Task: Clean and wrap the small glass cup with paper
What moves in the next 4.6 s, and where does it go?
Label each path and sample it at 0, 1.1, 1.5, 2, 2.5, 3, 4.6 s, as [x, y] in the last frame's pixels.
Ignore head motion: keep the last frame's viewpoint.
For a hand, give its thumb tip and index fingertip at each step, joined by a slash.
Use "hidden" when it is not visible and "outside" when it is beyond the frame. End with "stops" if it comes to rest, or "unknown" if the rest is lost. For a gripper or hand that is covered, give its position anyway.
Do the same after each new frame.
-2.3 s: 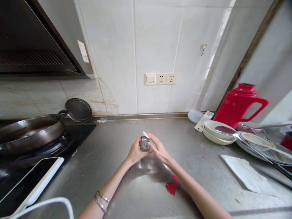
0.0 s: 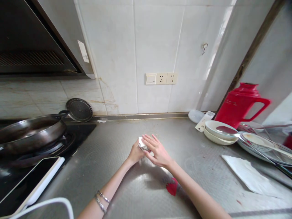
small piece of white paper: [141, 141] [142, 140] [141, 141] [145, 134] [146, 135] [148, 135] [144, 141]
left hand: [150, 150]/[148, 141] [150, 149]/[148, 143] [150, 146]/[149, 143] [149, 144]/[148, 143] [150, 145]/[150, 144] [152, 154]/[144, 135] [153, 155]/[150, 141]
right hand: [145, 151]/[141, 138] [146, 148]/[140, 139] [146, 148]/[141, 138] [147, 146]/[144, 134] [144, 153]/[146, 133] [144, 147]/[143, 138] [146, 148]/[141, 140]

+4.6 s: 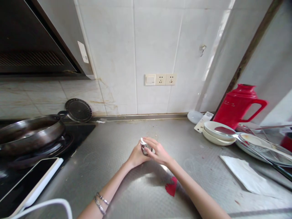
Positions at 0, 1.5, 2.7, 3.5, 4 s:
small clear glass cup: [146, 150] [145, 150] [145, 145] stops
small piece of white paper: [143, 142] [141, 144] [147, 137] stops
left hand: [153, 156]/[149, 141] [152, 153]/[147, 140] [152, 154]/[147, 140] [151, 161]/[142, 135] [151, 154]/[143, 138]
right hand: [145, 149]/[141, 140] [146, 151]/[140, 141] [152, 140]/[145, 136] [145, 153]/[145, 135] [144, 151]/[144, 137]

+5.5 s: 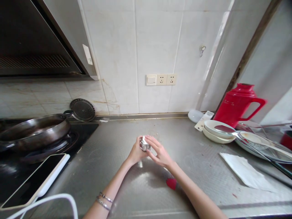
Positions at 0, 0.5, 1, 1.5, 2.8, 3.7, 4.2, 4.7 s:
small piece of white paper: [145, 140] [145, 141] [144, 144] [142, 145] [146, 139] [145, 140] [146, 137] [149, 136]
left hand: [151, 153]/[145, 138] [152, 154]/[146, 138] [154, 156]/[152, 141] [154, 156]/[151, 141] [152, 150]/[148, 144] [153, 150]/[149, 145] [152, 147]/[150, 147] [153, 158]/[146, 136]
right hand: [148, 151]/[144, 139] [148, 150]/[143, 140] [148, 150]/[142, 142] [147, 151]/[141, 143] [150, 147]/[144, 138] [151, 147]/[144, 138] [147, 157]/[147, 136] [148, 151]/[146, 136]

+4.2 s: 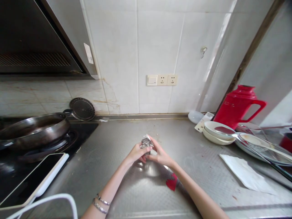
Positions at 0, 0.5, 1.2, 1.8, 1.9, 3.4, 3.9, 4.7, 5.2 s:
left hand: [152, 148]/[150, 148] [154, 159]/[146, 136] [154, 155]/[149, 140] [152, 152]/[147, 139] [151, 152]/[147, 139] [153, 153]/[150, 140] [155, 153]/[152, 140] [154, 152]/[150, 141] [154, 153]/[150, 145]
right hand: [147, 157]/[147, 136] [148, 151]/[147, 136] [151, 146]/[147, 137] [151, 145]/[147, 136] [150, 147]/[146, 137] [149, 149]/[143, 140] [151, 148]/[145, 140] [153, 145]/[147, 137] [153, 142]/[147, 137]

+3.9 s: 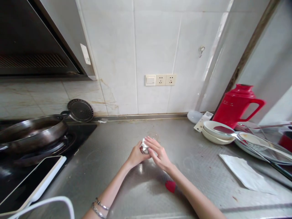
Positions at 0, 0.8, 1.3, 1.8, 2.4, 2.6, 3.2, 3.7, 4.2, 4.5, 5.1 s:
small piece of white paper: [144, 143] [146, 139] [146, 139] [148, 137] [149, 137] [147, 138] [147, 138] [147, 139] [146, 145] [146, 144] [146, 140]
right hand: [149, 149]/[143, 141] [151, 147]/[145, 139] [151, 143]/[145, 138] [147, 149]/[146, 138] [148, 146]/[146, 137] [148, 147]/[146, 136] [149, 148]/[146, 138] [148, 150]/[146, 138] [150, 149]/[144, 145] [150, 148]/[143, 144] [150, 147]/[144, 140]

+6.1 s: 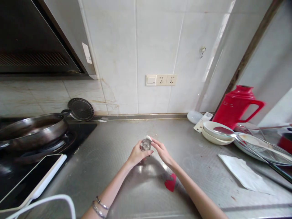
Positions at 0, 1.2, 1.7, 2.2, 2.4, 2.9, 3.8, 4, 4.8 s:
small clear glass cup: [146, 145] [146, 146] [145, 146] [146, 149] [147, 149] [149, 151] [146, 148] stops
small piece of white paper: [148, 138] [147, 137] [146, 138] [146, 140] [148, 139] [146, 143] [146, 142] [148, 140] [144, 144]
left hand: [152, 151]/[148, 143] [154, 156]/[147, 140] [152, 154]/[146, 140] [153, 156]/[147, 140] [153, 158]/[147, 140] [153, 160]/[150, 143] [156, 153]/[150, 145] stops
right hand: [151, 143]/[146, 137] [146, 149]/[146, 136] [149, 150]/[146, 137] [150, 148]/[145, 138] [151, 143]/[146, 138] [151, 144]/[144, 142] [152, 146]/[145, 141] [152, 143]/[145, 140] [149, 148]/[143, 142]

